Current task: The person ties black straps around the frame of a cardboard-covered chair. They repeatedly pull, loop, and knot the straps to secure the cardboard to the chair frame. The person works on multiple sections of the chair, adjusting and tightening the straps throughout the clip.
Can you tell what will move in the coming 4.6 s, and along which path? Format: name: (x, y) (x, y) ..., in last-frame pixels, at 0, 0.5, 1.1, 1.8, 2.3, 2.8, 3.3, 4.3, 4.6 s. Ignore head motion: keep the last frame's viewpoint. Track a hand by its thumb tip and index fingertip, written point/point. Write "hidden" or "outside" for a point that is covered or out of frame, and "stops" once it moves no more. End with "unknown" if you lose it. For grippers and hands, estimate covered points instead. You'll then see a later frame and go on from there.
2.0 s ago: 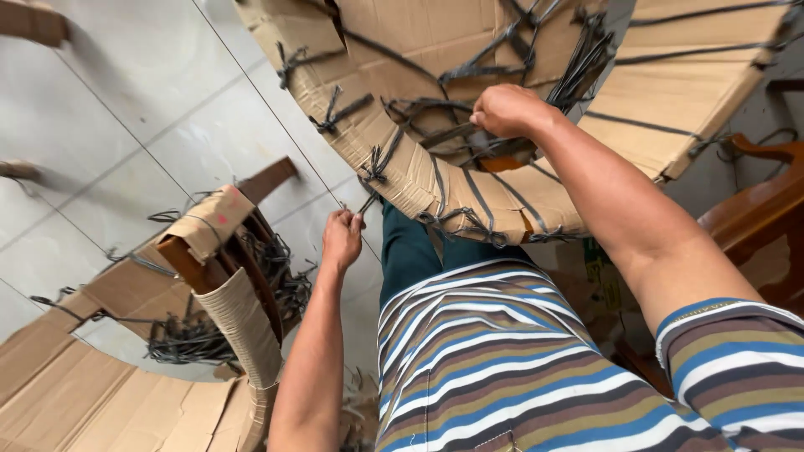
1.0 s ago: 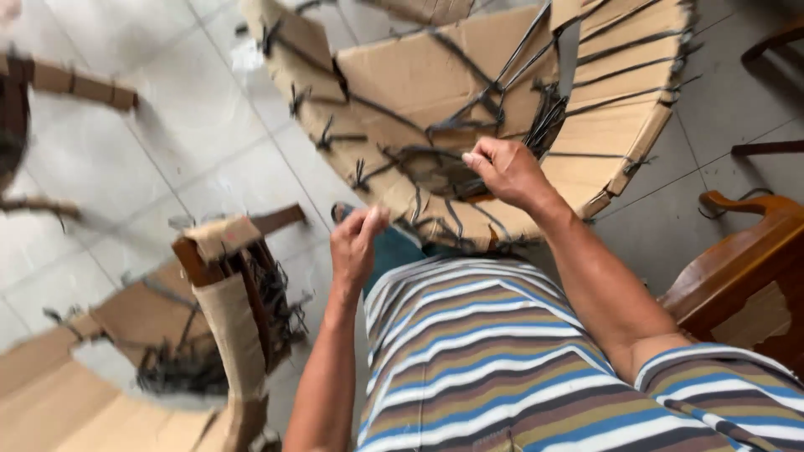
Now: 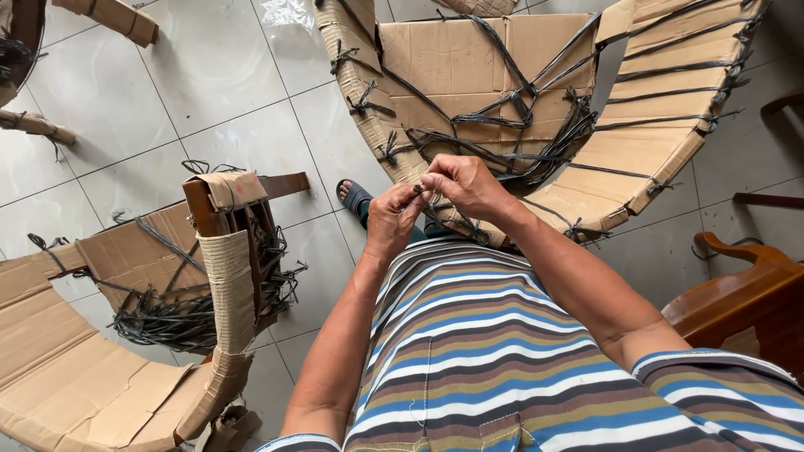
black strap: (420, 188) (427, 174) (412, 182) (404, 183) (409, 188) (415, 190) (414, 180) (427, 173) (425, 172)
left hand: (429, 192)/(429, 189) (419, 179)/(419, 178) (412, 177)/(415, 183) (398, 162)/(405, 180) (422, 199)/(407, 190) (411, 195)/(407, 196) (390, 200)/(389, 203) (385, 173)/(389, 182) (407, 196)/(391, 186)
right hand: (424, 177)/(426, 184) (442, 155)/(445, 167) (420, 185)/(410, 169) (410, 193)/(413, 192) (414, 189)/(413, 193) (413, 186)/(410, 189) (438, 163)/(441, 167) (454, 158)/(458, 166) (451, 155)/(455, 162)

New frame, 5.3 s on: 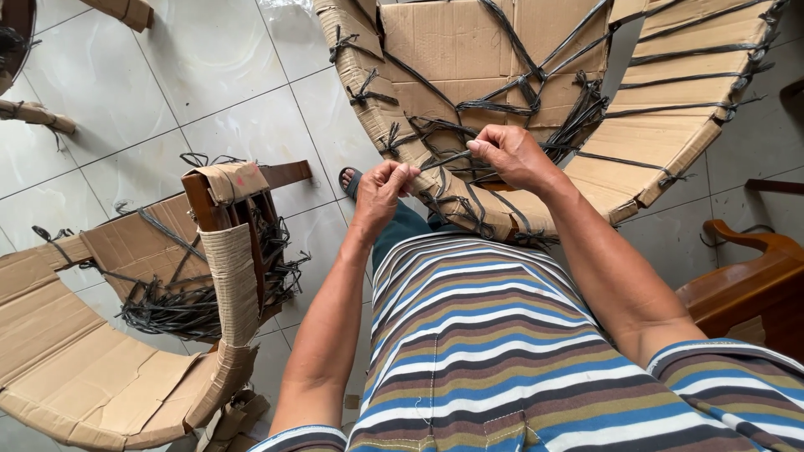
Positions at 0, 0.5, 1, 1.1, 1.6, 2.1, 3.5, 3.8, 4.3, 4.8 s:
black strap: (440, 161) (419, 163) (410, 164) (401, 161) (400, 149) (396, 158) (412, 172) (412, 175) (404, 158) (404, 158)
left hand: (409, 164)/(416, 176) (420, 169)/(421, 168) (416, 167)/(417, 168) (410, 162)/(413, 164) (410, 177)/(389, 148) (407, 180)/(392, 146) (403, 182)/(403, 181) (402, 190)/(399, 192) (383, 104)/(347, 110) (367, 115)/(336, 114)
right hand: (472, 144)/(474, 154) (414, 130)/(414, 148) (416, 164)/(411, 167) (417, 165)/(413, 166) (412, 166)/(411, 162) (413, 170)/(408, 169) (417, 161)/(420, 164) (422, 157)/(428, 163) (466, 157)/(463, 161) (464, 144)/(462, 134)

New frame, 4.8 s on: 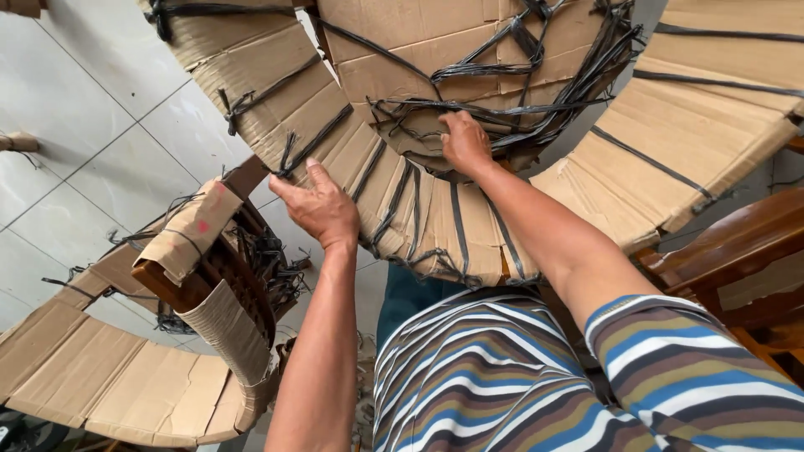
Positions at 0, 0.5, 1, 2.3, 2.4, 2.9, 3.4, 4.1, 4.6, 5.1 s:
black strap: hidden (406, 113) (406, 118) (265, 299) (269, 299) (319, 240) (388, 121) (374, 107) (361, 154) (336, 191)
left hand: (308, 164)/(271, 169) (315, 166)/(278, 185) (314, 162)/(279, 167) (238, 310)/(248, 306) (257, 306)/(264, 299) (264, 231)/(291, 262) (308, 176)/(310, 174) (322, 160)/(327, 159) (261, 222)/(272, 238) (292, 219)/(305, 218)
right hand: (445, 135)/(441, 121) (422, 106)/(426, 102) (430, 115)/(429, 111) (325, 291)/(321, 253) (272, 313)/(261, 263) (368, 237)/(367, 240) (406, 124)/(408, 124) (380, 118)/(387, 122) (396, 153)/(399, 163) (360, 206)/(370, 200)

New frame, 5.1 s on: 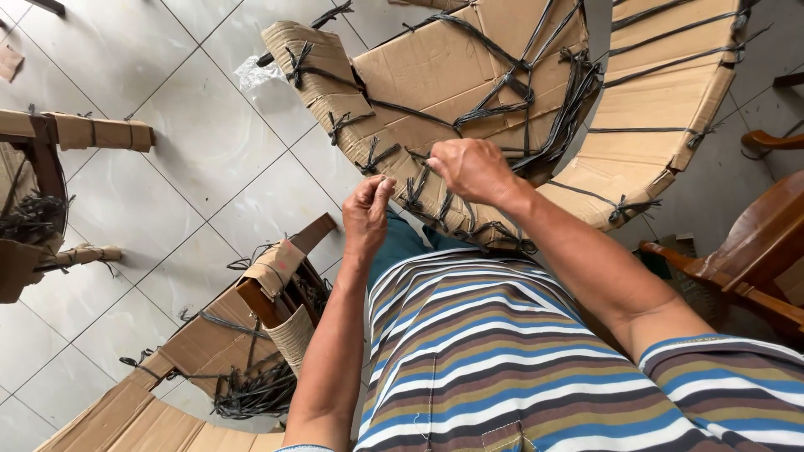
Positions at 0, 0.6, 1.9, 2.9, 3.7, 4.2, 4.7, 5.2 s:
black strap: (417, 157) (390, 178) (383, 185) (384, 185) (389, 191) (391, 194) (395, 193) (391, 186)
left hand: (387, 181)/(394, 183) (396, 178)/(401, 175) (373, 170)/(380, 180) (372, 183)/(362, 166) (392, 197)/(389, 205) (392, 201)/(388, 196) (392, 184)/(399, 194) (377, 197)/(385, 210)
right hand: (436, 166)/(440, 168) (385, 153)/(384, 159) (393, 180)/(388, 173) (392, 185)/(392, 190) (390, 186)/(393, 190) (386, 183)/(389, 188) (388, 181)/(392, 187) (403, 173)/(407, 175)

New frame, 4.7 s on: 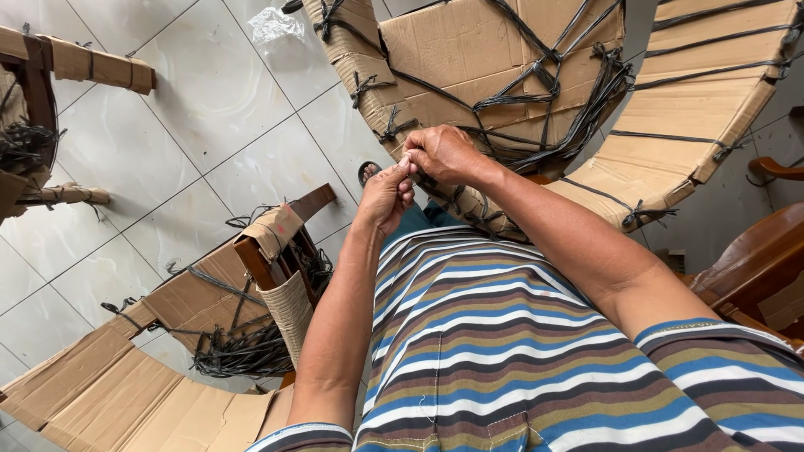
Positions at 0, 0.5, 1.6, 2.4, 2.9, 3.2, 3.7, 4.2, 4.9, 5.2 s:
black strap: (412, 167) (408, 160) (413, 153) (394, 145) (391, 144) (399, 145) (393, 142) (399, 151) (402, 159) (405, 159)
left hand: (410, 157)/(415, 169) (391, 168)/(398, 184) (420, 157)/(418, 156) (402, 144)/(404, 143) (393, 149)/(387, 130) (405, 160)/(391, 125) (402, 162)/(384, 126) (395, 161)/(390, 133) (402, 165)/(401, 165) (393, 171)/(394, 171)
right hand: (407, 153)/(410, 160) (423, 147)/(426, 150) (411, 132)/(406, 131) (406, 147)/(408, 148) (404, 152)/(403, 147) (409, 146)/(406, 142) (405, 151)/(400, 149) (405, 156)/(409, 161) (409, 155)/(404, 156) (419, 149)/(417, 139)

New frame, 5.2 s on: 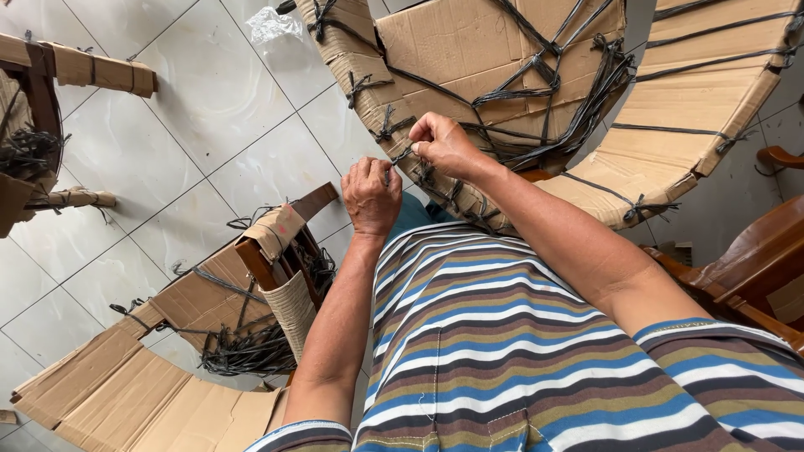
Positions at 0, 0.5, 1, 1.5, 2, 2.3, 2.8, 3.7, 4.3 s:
black strap: (401, 157) (403, 154) (407, 150) (407, 148) (410, 147) (412, 147) (416, 139) stops
left hand: (388, 170)/(389, 170) (401, 161)/(395, 155) (391, 144)/(393, 145) (406, 158)/(401, 152) (403, 157)/(404, 156) (400, 159)/(400, 157) (373, 156)/(370, 150) (359, 96)/(318, 86) (362, 86)/(326, 83)
right hand: (415, 147)/(412, 137) (417, 151)/(413, 140) (417, 150)/(414, 137) (417, 146)/(414, 132) (420, 142)/(417, 125) (424, 141)/(423, 124) (464, 117)/(466, 108) (510, 148)/(509, 143) (496, 142)/(501, 130)

